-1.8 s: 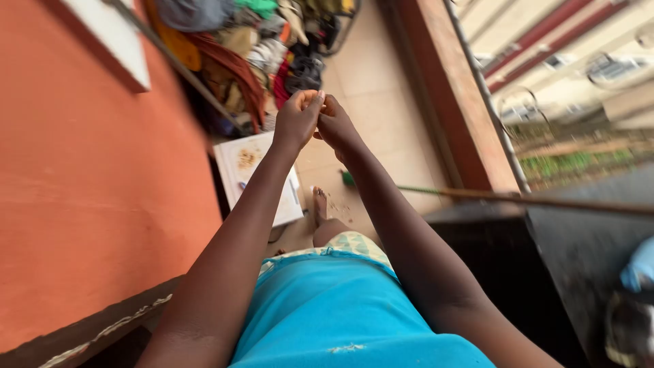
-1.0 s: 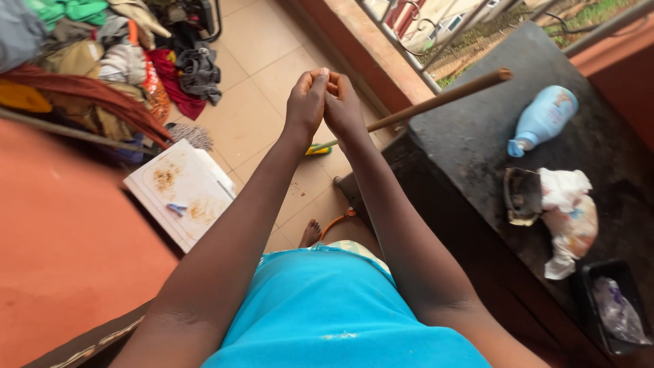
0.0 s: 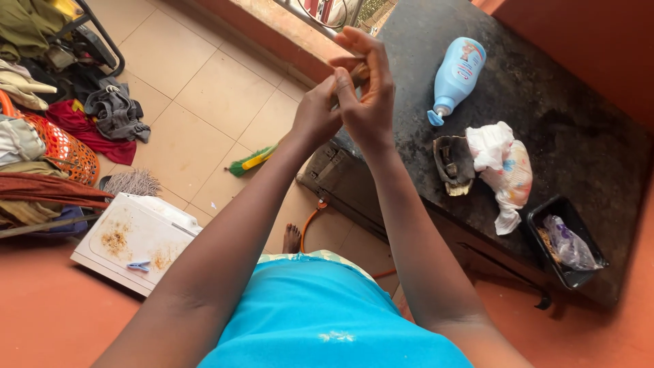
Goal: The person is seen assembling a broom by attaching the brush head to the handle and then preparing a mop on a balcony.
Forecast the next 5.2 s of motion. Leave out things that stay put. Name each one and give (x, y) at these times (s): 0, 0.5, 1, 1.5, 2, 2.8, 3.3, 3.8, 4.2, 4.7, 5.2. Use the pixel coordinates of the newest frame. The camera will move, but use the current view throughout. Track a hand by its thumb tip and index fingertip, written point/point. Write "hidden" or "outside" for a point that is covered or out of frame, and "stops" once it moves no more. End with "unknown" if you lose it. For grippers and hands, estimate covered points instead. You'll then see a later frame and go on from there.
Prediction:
green and yellow broom with wooden handle: (257, 158) (242, 163) (225, 165) (198, 144) (208, 186) (203, 185) (211, 180) (194, 158) (202, 186) (198, 172) (190, 168)
left hand: (353, 94)/(347, 83) (284, 106)/(273, 112) (244, 108)/(238, 116) (203, 86)/(201, 98) (200, 103)/(198, 109) (190, 102)/(192, 106) (201, 107)/(200, 112) (202, 107)/(197, 114) (207, 106)/(201, 111) (211, 110)/(208, 115) (210, 103)/(205, 109)
right hand: (340, 70)/(347, 32) (238, 48)/(252, 87) (178, 43)/(194, 83) (121, 50)/(156, 84) (94, 44)/(130, 79) (75, 35)/(123, 72) (96, 45)/(127, 74) (111, 66)/(150, 92) (106, 41)/(146, 76) (117, 56)/(158, 85) (126, 50)/(169, 80)

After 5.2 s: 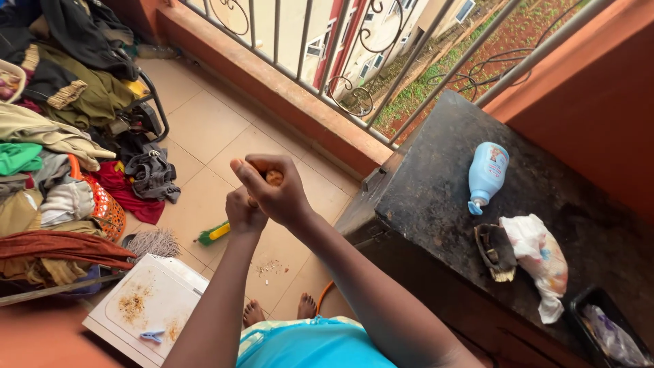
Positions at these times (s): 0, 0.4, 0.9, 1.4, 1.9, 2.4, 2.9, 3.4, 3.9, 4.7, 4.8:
green and yellow broom with wooden handle: (219, 232) (226, 248) (209, 235) (199, 251) (195, 280) (181, 299) (186, 271) (205, 264) (193, 239) (189, 202) (190, 213)
left hand: (268, 187)/(262, 191) (284, 198)/(276, 199) (270, 195)/(264, 198) (257, 196)/(255, 199) (262, 200)/(263, 196) (244, 216)/(247, 218) (249, 204)/(249, 206) (259, 192)/(258, 197) (251, 192)/(251, 194) (250, 183)/(246, 189) (255, 182)/(248, 185)
right hand: (234, 164)/(262, 186) (242, 166)/(252, 186) (230, 182)/(235, 193) (210, 175)/(237, 197) (211, 167)/(216, 185) (180, 209)/(209, 233) (202, 190)/(220, 213) (220, 165)/(242, 190) (212, 158)/(236, 183) (206, 168)/(231, 185) (206, 156)/(229, 177)

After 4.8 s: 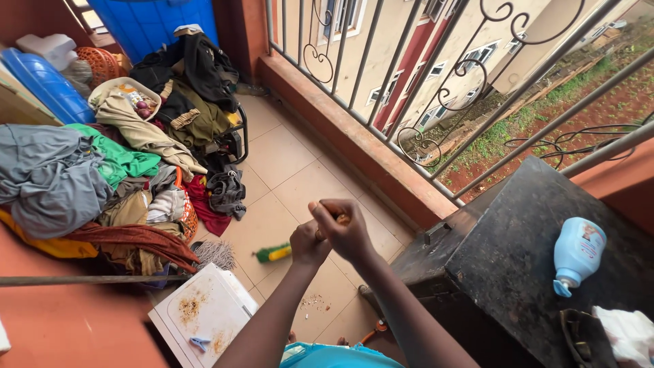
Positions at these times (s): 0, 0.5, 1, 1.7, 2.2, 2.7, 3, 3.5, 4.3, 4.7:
green and yellow broom with wooden handle: (278, 252) (277, 237) (281, 266) (287, 274) (321, 276) (345, 317) (349, 366) outside (362, 365) outside
left hand: (335, 228)/(327, 230) (329, 225)/(320, 228) (339, 238)/(329, 238) (352, 267)/(344, 264) (383, 269)/(373, 265) (399, 306)/(388, 302) (417, 325)/(408, 319) (422, 342)/(411, 336) (412, 340)/(402, 333) (428, 348)/(413, 341)
right hand: (311, 206)/(327, 228) (305, 212)/(318, 232) (315, 201)/(321, 219) (339, 247)/(345, 272) (376, 263)/(377, 288) (405, 304)/(417, 331) (433, 328)/(443, 360) outside outside outside

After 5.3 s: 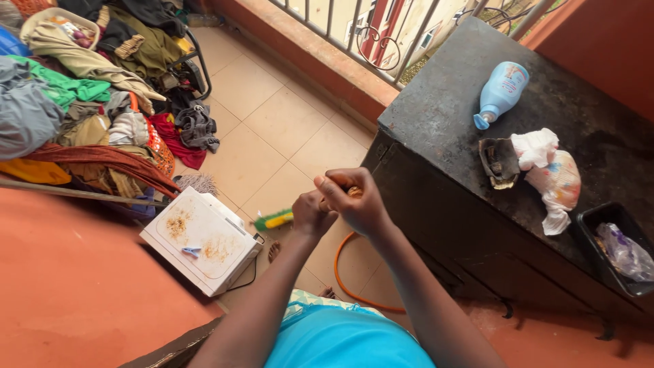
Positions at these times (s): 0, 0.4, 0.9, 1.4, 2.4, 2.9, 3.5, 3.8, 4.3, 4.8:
green and yellow broom with wooden handle: (278, 220) (275, 219) (283, 261) (280, 267) (288, 264) (272, 221) (300, 249) (309, 227) (331, 245) (335, 282)
left hand: (337, 207)/(329, 203) (337, 194)/(328, 200) (338, 223)/(336, 221) (325, 225)/(324, 222) (335, 235)/(331, 234) (327, 221)/(321, 219) (356, 228)/(350, 230) (358, 234)/(354, 226) (384, 253)/(374, 239) (388, 258)/(388, 253)
right hand: (318, 182)/(336, 203) (319, 190)/(336, 212) (317, 197)/(342, 218) (298, 198)/(323, 218) (313, 207)/(329, 230) (324, 212)/(330, 237) (369, 217)/(375, 248) (365, 230)/(361, 246) (392, 246)/(392, 269) (420, 248)/(424, 280)

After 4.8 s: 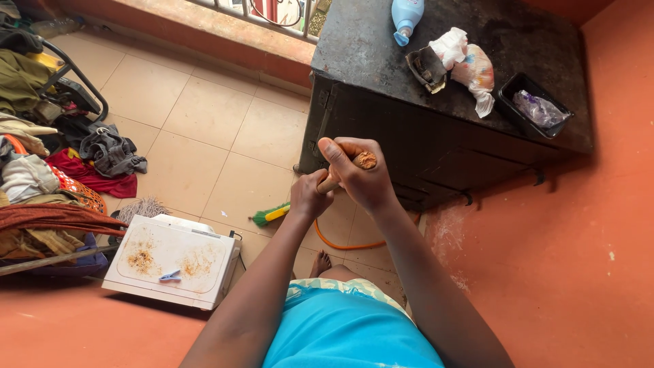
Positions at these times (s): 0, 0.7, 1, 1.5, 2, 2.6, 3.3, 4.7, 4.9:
green and yellow broom with wooden handle: (276, 214) (274, 215) (279, 225) (254, 207) (295, 230) (297, 248) (274, 248) (269, 270) (273, 278)
left hand: (329, 186)/(328, 182) (332, 193)/(329, 190) (335, 191)/(332, 189) (304, 195)/(304, 189) (344, 198)/(338, 200) (336, 210)/(333, 209) (326, 211)/(322, 216) (311, 229)/(308, 241) (314, 243)/(310, 250)
right hand: (325, 143)/(339, 172) (332, 146)/(343, 165) (335, 135)/(350, 160) (297, 172)/(316, 189) (351, 167)/(372, 187) (328, 188)/(353, 202) (329, 191)/(345, 209) (322, 230)/(338, 246) (321, 242)/(332, 261)

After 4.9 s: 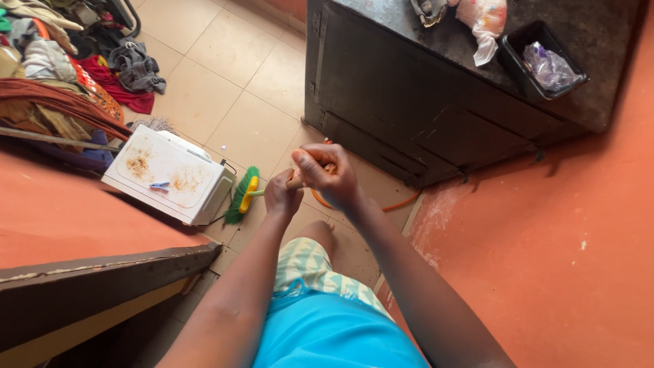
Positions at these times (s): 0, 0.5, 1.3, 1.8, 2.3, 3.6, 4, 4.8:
green and yellow broom with wooden handle: (248, 193) (259, 204) (295, 223) (280, 239) (298, 221) (293, 176) (310, 202) (327, 179)
left hand: (300, 177)/(295, 183) (312, 184)/(306, 196) (341, 184)/(341, 188) (333, 206)/(331, 212) (341, 186)/(341, 191) (341, 167)/(340, 167) (370, 180)/(368, 178) (380, 190)/(376, 190)
right hand: (295, 155)/(304, 179) (320, 180)/(327, 201) (357, 152)/(377, 182) (342, 182)/(366, 202) (353, 161)/(375, 186) (355, 115)/(360, 148) (412, 113)/(416, 154) (437, 143)/(431, 176)

